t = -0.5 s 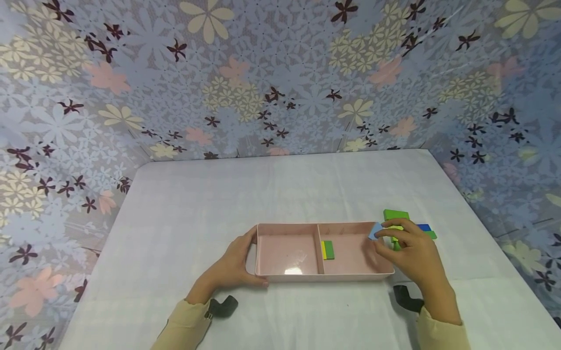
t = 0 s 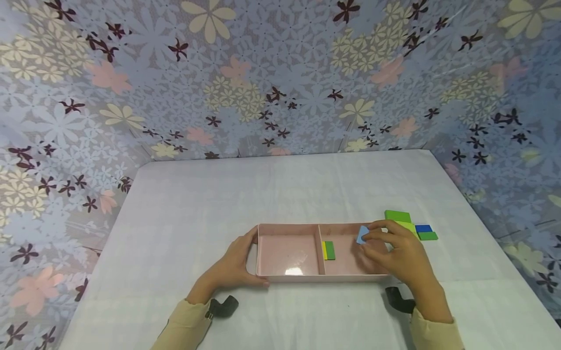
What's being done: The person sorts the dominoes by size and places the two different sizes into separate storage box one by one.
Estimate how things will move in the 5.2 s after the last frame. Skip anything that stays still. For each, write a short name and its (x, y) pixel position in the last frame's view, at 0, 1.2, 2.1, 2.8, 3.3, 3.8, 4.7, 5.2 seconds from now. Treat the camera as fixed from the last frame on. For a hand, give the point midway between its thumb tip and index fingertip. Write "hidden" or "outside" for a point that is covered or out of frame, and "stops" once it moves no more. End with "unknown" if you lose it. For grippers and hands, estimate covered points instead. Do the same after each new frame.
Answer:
small light blue domino: (362, 234) (345, 238) (340, 247) (339, 250) stops
right hand: (369, 244) (353, 245) (349, 255) (347, 257) (346, 258) (345, 253) (379, 229) (393, 227)

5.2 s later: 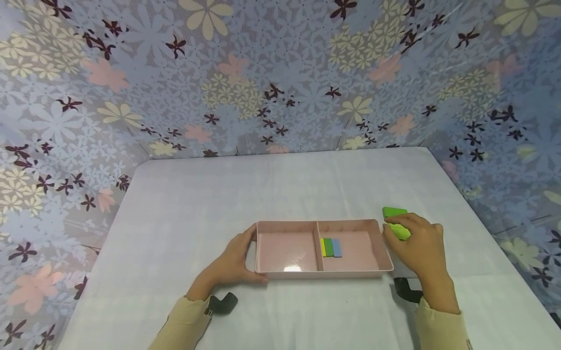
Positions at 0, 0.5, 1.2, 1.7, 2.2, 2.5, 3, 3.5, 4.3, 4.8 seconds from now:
small green domino: (426, 232) (426, 232) (426, 231) (425, 232) (426, 232) (427, 232) (426, 232) (419, 227) (406, 224) (396, 223)
right hand: (391, 224) (418, 224) (429, 232) (424, 232) (423, 232) (424, 233) (426, 233) (422, 229) (409, 229) (402, 228)

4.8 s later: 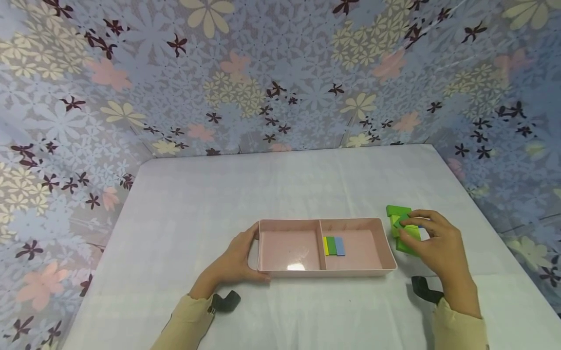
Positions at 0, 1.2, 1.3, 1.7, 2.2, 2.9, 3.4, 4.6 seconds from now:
small green domino: (401, 222) (369, 231) (367, 231) (356, 236) (348, 243) (347, 246) stops
right hand: (407, 227) (376, 240) (374, 241) (364, 243) (356, 252) (355, 252) (354, 254) (383, 229)

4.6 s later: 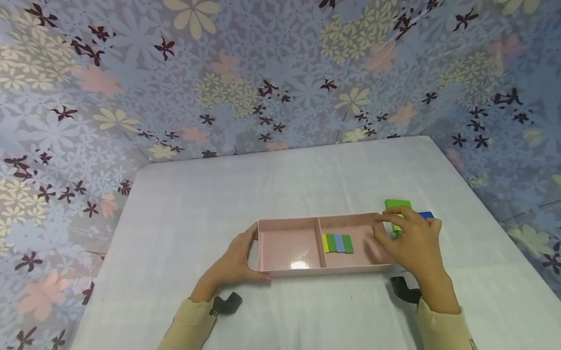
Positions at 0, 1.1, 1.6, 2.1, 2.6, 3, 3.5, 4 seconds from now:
right hand: (381, 224) (432, 219) (428, 216) (424, 218) (422, 219) (422, 218) (424, 223) (424, 222)

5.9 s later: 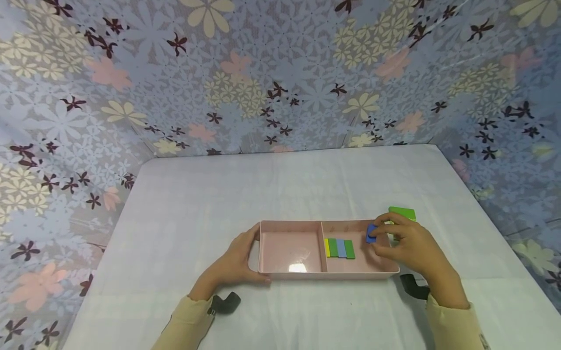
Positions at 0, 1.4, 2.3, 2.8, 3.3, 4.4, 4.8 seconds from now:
small dark blue domino: (372, 233) (359, 247) stops
right hand: (379, 242) (364, 250) (364, 252) (387, 231) (416, 235) (415, 244) (418, 248)

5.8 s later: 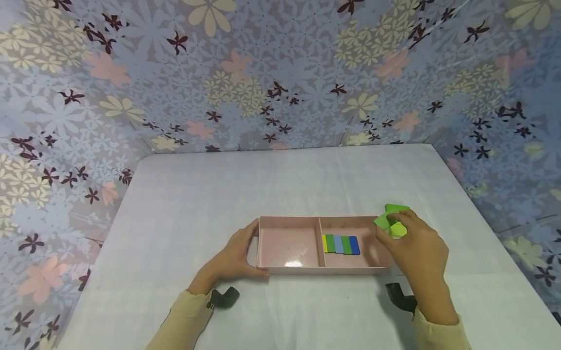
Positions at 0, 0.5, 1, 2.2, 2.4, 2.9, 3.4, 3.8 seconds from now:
large green domino: (385, 221) (342, 222) (310, 235) (275, 239) (271, 241) (265, 244) (260, 246) (260, 246)
right hand: (387, 223) (347, 229) (318, 242) (285, 245) (280, 245) (274, 249) (269, 252) (269, 253)

